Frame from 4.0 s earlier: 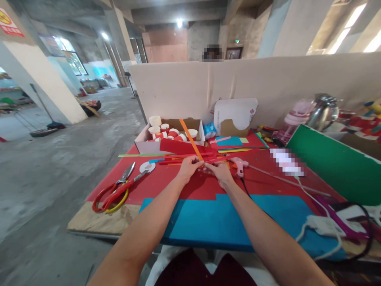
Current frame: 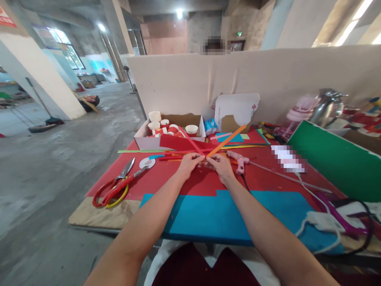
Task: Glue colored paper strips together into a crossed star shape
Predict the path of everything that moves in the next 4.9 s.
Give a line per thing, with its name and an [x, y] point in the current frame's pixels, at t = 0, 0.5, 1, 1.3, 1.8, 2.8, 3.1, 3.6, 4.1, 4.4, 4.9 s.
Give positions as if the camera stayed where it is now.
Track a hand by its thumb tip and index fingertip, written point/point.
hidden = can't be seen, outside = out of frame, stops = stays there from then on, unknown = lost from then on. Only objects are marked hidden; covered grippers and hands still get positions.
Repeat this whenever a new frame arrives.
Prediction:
left hand: [206, 156]/[203, 160] [206, 157]/[204, 160] [207, 158]/[204, 160] [207, 158]/[204, 160] [207, 158]/[205, 160] [206, 159]/[204, 159] [205, 157]/[203, 158] [204, 155]/[203, 156] [182, 142]/[180, 145] [170, 139]/[168, 141] [206, 157]/[204, 157]

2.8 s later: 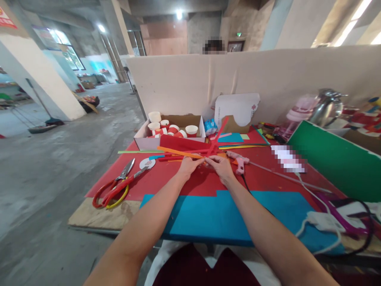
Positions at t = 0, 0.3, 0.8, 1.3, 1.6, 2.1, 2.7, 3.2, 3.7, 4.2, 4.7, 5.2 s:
left hand: [206, 159]/[204, 160] [205, 157]/[203, 159] [204, 156]/[202, 156] [182, 143]/[180, 146] [170, 139]/[168, 141] [206, 157]/[203, 158] [208, 158]/[206, 161] [206, 158]/[204, 160] [208, 159]/[207, 161] [206, 157]/[205, 157] stops

